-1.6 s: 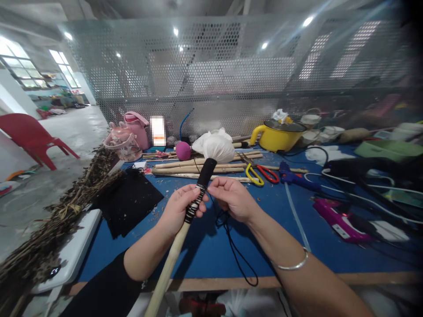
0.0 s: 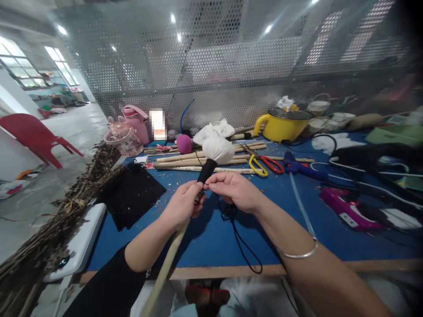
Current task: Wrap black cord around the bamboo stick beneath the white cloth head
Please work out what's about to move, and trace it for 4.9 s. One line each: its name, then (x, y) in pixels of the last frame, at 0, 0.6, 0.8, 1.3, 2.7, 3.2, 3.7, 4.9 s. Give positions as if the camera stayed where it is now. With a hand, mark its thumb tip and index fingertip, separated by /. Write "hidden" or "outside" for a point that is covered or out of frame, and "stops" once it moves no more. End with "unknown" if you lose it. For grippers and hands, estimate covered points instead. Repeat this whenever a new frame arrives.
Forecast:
bamboo stick with white cloth head: (190, 214) (190, 216) (190, 216) (191, 215) (174, 202) (175, 197) (175, 199) (143, 228)
black cord: (234, 227) (236, 229) (236, 229) (230, 226) (241, 213) (213, 215) (227, 103) hidden
left hand: (203, 183)/(206, 190) (201, 183)/(205, 190) (202, 184)/(207, 191) (200, 177)/(202, 180) (173, 166)/(177, 170) (172, 163)/(176, 170) (172, 163)/(176, 171) (147, 155)/(158, 162)
right hand: (207, 186)/(206, 188) (208, 188)/(209, 191) (207, 187)/(211, 191) (205, 182)/(214, 188) (255, 197)/(249, 203) (191, 126)/(192, 127) (186, 43)/(184, 48) unknown

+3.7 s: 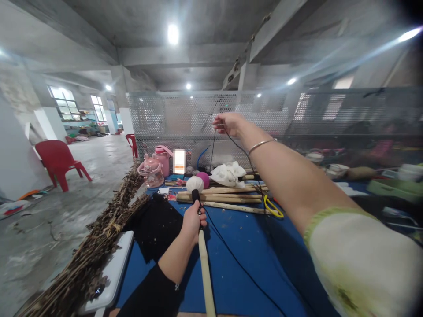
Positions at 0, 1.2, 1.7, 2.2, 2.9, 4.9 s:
bamboo stick with white cloth head: (201, 233) (199, 250) (231, 285) (218, 244) (228, 246) (218, 249)
black cord: (245, 154) hidden outside (277, 266) (284, 271) (252, 287)
left hand: (200, 197)/(202, 205) (207, 191)/(208, 196) (262, 239)/(256, 244) unknown

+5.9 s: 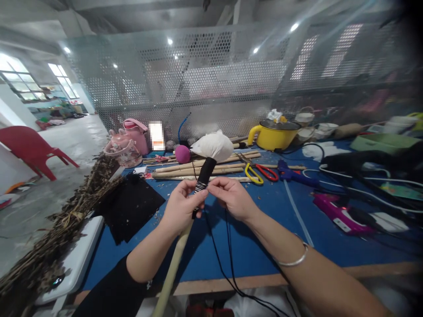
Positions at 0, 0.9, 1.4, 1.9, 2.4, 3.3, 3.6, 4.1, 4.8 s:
black cord: (229, 247) (231, 249) (239, 247) (239, 249) (238, 250) (241, 251) (242, 246) (248, 257) (243, 254)
left hand: (209, 190)/(200, 187) (214, 196)/(205, 189) (208, 190)/(202, 188) (208, 190)/(209, 195) (211, 195)/(203, 191) (206, 191)/(198, 188) (207, 192)/(198, 189) (208, 186)/(206, 188) (201, 190)/(206, 183)
right hand: (207, 187)/(209, 193) (207, 188)/(210, 189) (214, 184)/(215, 192) (212, 187)/(210, 183) (206, 186)/(209, 187) stops

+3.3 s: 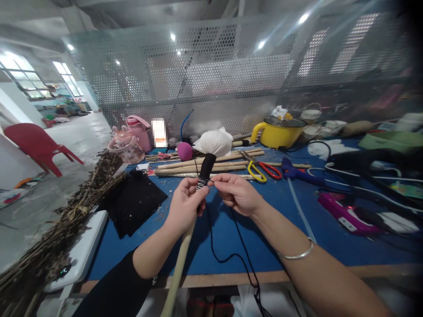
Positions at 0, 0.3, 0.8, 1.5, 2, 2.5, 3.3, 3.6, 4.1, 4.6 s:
black cord: (243, 247) (243, 242) (250, 253) (245, 250) (245, 248) (246, 245) (243, 250) (246, 244) stops
left hand: (208, 187)/(200, 185) (209, 188)/(200, 186) (210, 183)/(208, 184) (203, 186)/(209, 180) (203, 178)/(207, 181) (202, 177)/(208, 177) (203, 178)/(219, 198) (212, 185)/(204, 178) (211, 186)/(204, 178) (215, 185)/(212, 182)
right hand: (215, 183)/(211, 184) (215, 181)/(213, 183) (211, 182)/(211, 185) (211, 182)/(212, 183) (212, 183)/(212, 182) (211, 181)/(216, 183) (213, 184)/(210, 180) (210, 180)/(212, 178) (212, 177)/(207, 173) (214, 178)/(214, 177)

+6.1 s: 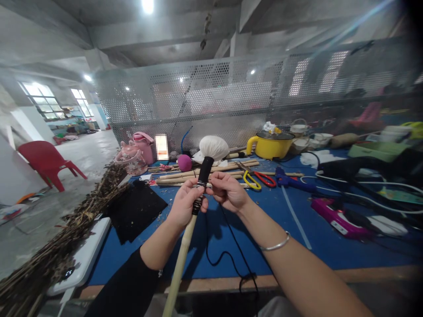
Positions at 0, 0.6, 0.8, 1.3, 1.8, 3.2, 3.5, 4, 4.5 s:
left hand: (206, 187)/(202, 182) (205, 185)/(205, 183) (204, 186)/(208, 187) (199, 182)/(201, 187) (199, 182)/(201, 187) (203, 186)/(203, 190) (200, 184)/(199, 193) (204, 186)/(206, 189) (206, 187)/(200, 186)
right hand: (212, 179)/(214, 182) (207, 180)/(209, 178) (206, 182)/(205, 177) (203, 184)/(208, 186) (203, 185)/(208, 186) (204, 186)/(210, 189) (201, 186)/(208, 187) (206, 184)/(210, 185) (206, 181)/(210, 185)

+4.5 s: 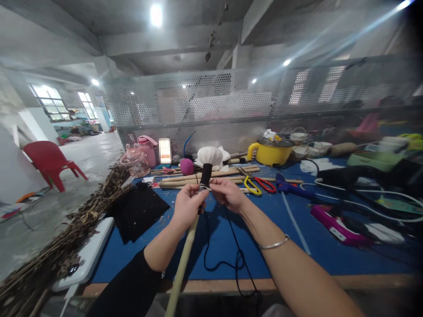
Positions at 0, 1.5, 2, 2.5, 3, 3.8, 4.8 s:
black cord: (237, 247) (234, 243) (234, 243) (233, 243) (232, 240) (230, 237) (225, 233)
left hand: (209, 190)/(203, 189) (208, 188)/(204, 187) (209, 190)/(203, 187) (206, 187)/(200, 185) (206, 188)/(205, 189) (200, 183)/(203, 189) (203, 185)/(205, 192)

